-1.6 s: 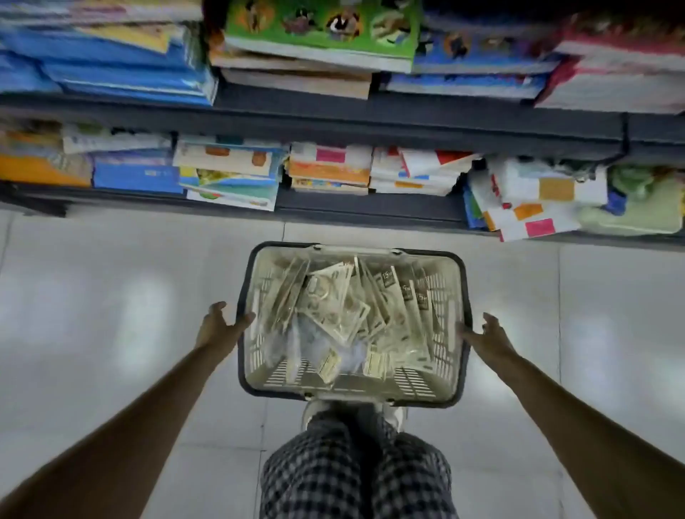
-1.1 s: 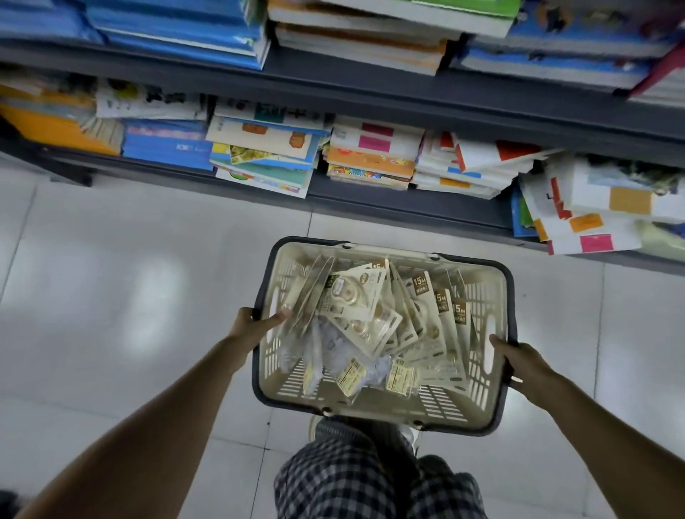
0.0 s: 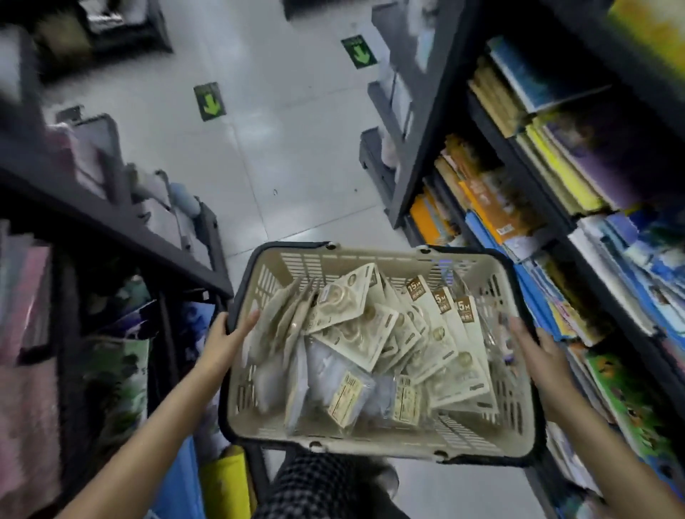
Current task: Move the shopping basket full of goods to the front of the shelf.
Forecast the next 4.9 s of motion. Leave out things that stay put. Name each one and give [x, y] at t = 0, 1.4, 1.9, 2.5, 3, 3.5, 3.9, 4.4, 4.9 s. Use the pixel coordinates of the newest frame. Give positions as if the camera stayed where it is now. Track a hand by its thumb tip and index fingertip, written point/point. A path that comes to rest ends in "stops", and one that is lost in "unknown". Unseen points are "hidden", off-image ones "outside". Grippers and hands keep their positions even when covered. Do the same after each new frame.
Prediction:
beige shopping basket full of goods: [382, 353] outside outside outside outside outside outside outside outside
left hand: [260, 309]/[257, 313] outside outside outside outside outside outside outside outside
right hand: [515, 316]/[529, 318] outside outside outside outside outside outside outside outside

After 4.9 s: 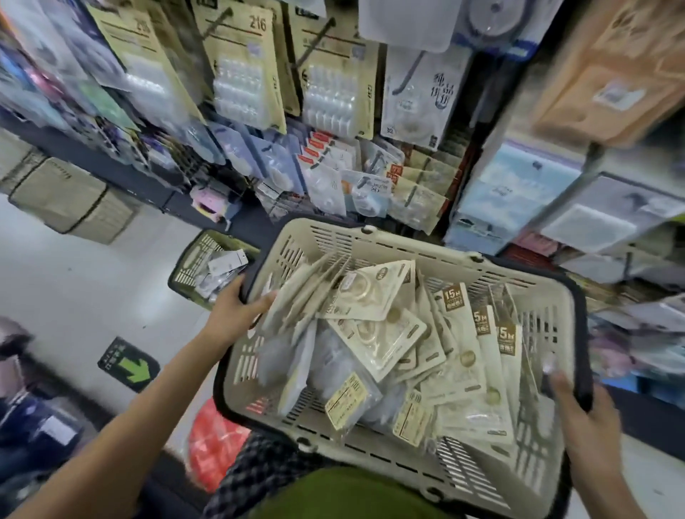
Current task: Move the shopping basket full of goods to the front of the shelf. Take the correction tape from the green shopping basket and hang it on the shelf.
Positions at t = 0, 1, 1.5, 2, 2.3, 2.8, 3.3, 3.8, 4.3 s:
beige shopping basket full of goods: [405, 366] [340, 358] [351, 354] [363, 349] [376, 345] [382, 323] stops
white correction tape pack with red label: hidden hidden hidden hidden hidden [237, 293] [221, 291] [208, 283] [184, 273]
left hand: [275, 292]/[266, 284] [266, 278]/[262, 276] [292, 295]/[288, 296] [293, 302]/[288, 300] [289, 302]/[289, 293] [221, 280]/[219, 277] [223, 279]/[224, 279] [208, 282]/[213, 276] [184, 268]/[188, 265]
right hand: [551, 368]/[552, 380] [394, 364]/[397, 377] [394, 353]/[392, 363] [393, 347]/[395, 356] [368, 302]/[375, 304] [243, 289]/[249, 283] [228, 274]/[226, 280] [217, 273]/[218, 274] [221, 273]/[227, 259]

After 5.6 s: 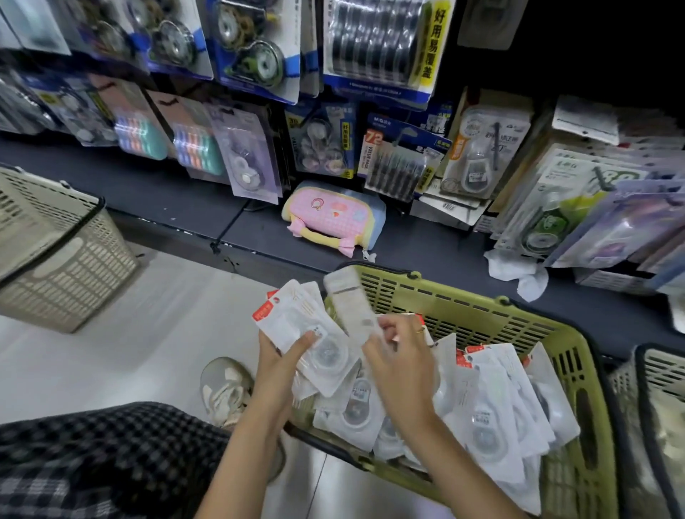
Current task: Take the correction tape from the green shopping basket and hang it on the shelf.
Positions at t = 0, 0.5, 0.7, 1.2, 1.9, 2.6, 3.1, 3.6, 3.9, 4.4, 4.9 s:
narrow white correction tape pack: [354, 308] [381, 329] [383, 331] hidden hidden hidden hidden hidden hidden hidden hidden
white correction tape pack with red label: hidden hidden hidden [475, 280] outside outside outside outside outside hidden hidden
white correction tape pack with red label: [308, 337] [318, 331] [303, 322] [403, 227] outside outside outside [678, 24] outside outside outside
white correction tape pack with red label: hidden hidden hidden hidden hidden hidden hidden hidden [567, 48] [540, 63] [642, 61]
left hand: [308, 330]/[292, 310] [315, 326]/[289, 309] [298, 318]/[276, 301] [401, 231]/[370, 192] outside outside [562, 21]/outside [656, 41]/[578, 20] [596, 29]/[559, 9] [565, 50]/[530, 21] [635, 21]/[590, 24]
right hand: [369, 335]/[373, 325] [395, 316]/[412, 313] [394, 321]/[420, 334] [472, 270]/[469, 270] outside outside outside [626, 43]/[648, 48] outside outside [656, 41]/[666, 60]

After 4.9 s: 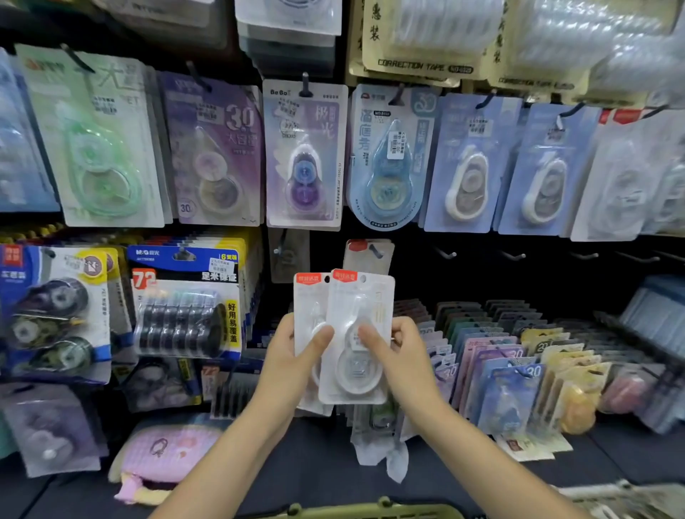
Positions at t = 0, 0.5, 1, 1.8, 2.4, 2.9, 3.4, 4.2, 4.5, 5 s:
white correction tape pack with red label: [356, 336] [387, 311] [377, 281] hidden hidden hidden hidden hidden hidden hidden
white correction tape pack with red label: [310, 337] [296, 318] [322, 316] [374, 295] [367, 266] stops
white correction tape pack with red label: hidden hidden hidden hidden hidden outside outside [393, 450] [375, 367] [386, 309]
white correction tape pack with red label: hidden hidden hidden hidden hidden hidden hidden [363, 497] [339, 410] [301, 339]
left hand: [335, 329]/[324, 314] [298, 307]/[291, 294] [323, 303]/[317, 294] [267, 297]/[250, 272] outside outside outside [393, 483]/[378, 441] [363, 417]/[335, 364] [316, 357]/[272, 305]
right hand: [358, 325]/[372, 327] [391, 284]/[398, 294] [378, 281]/[387, 287] [380, 279]/[386, 289] outside outside outside [393, 451]/[402, 412] [381, 363]/[386, 359] [391, 298]/[398, 302]

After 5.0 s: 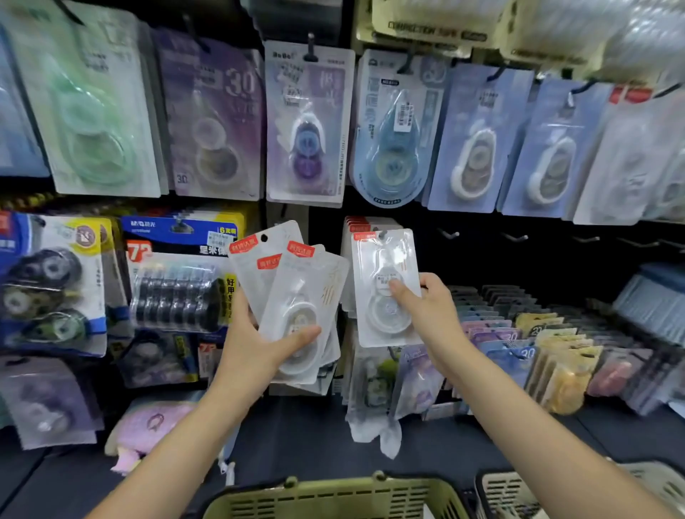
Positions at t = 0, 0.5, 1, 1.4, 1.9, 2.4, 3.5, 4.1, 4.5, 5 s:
white correction tape pack with red label: [386, 287] [374, 248] hidden hidden hidden hidden hidden hidden hidden hidden
white correction tape pack with red label: [303, 312] [327, 316] [384, 284] [371, 273] [374, 247] hidden hidden hidden hidden hidden
white correction tape pack with red label: [273, 284] [295, 290] [297, 312] [306, 310] [332, 322] [385, 288] hidden hidden hidden hidden
white correction tape pack with red label: [262, 248] [290, 261] [275, 239] [284, 237] [304, 254] [294, 281] [381, 284] [372, 278] stops
left hand: [317, 331]/[273, 280] [344, 326]/[305, 289] [301, 287]/[281, 271] [309, 287]/[292, 271] [327, 296]/[311, 280] [300, 280]/[288, 267] [282, 291]/[261, 266] outside outside outside
right hand: [392, 276]/[398, 281] [327, 289]/[349, 287] [395, 250]/[398, 253] [380, 245]/[385, 252] [339, 293]/[348, 300] [394, 252]/[396, 261] [380, 253]/[384, 260] [410, 514]/[425, 513] outside outside

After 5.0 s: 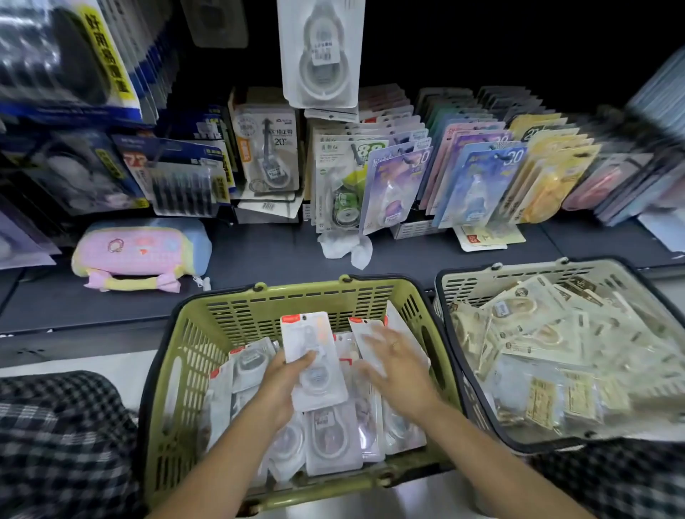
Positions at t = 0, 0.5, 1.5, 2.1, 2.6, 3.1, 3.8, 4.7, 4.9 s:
white correction tape pack with red label: [333, 437] [333, 437] [333, 437] [332, 421] [332, 241] outside outside hidden hidden
white correction tape pack with red label: [314, 361] [304, 364] [292, 375] [270, 389] [225, 255] outside outside outside outside
bunch of white correction tape packs: hidden hidden hidden hidden hidden hidden hidden [11, 26] outside
left hand: [317, 353]/[314, 344] [302, 343]/[309, 344] [288, 353]/[301, 353] [283, 374]/[272, 361] [270, 256]/[258, 218] outside outside outside outside
right hand: [354, 361]/[359, 331] [409, 338]/[409, 295] [347, 360]/[373, 336] [312, 409]/[348, 372] [329, 228]/[333, 217] outside outside outside outside

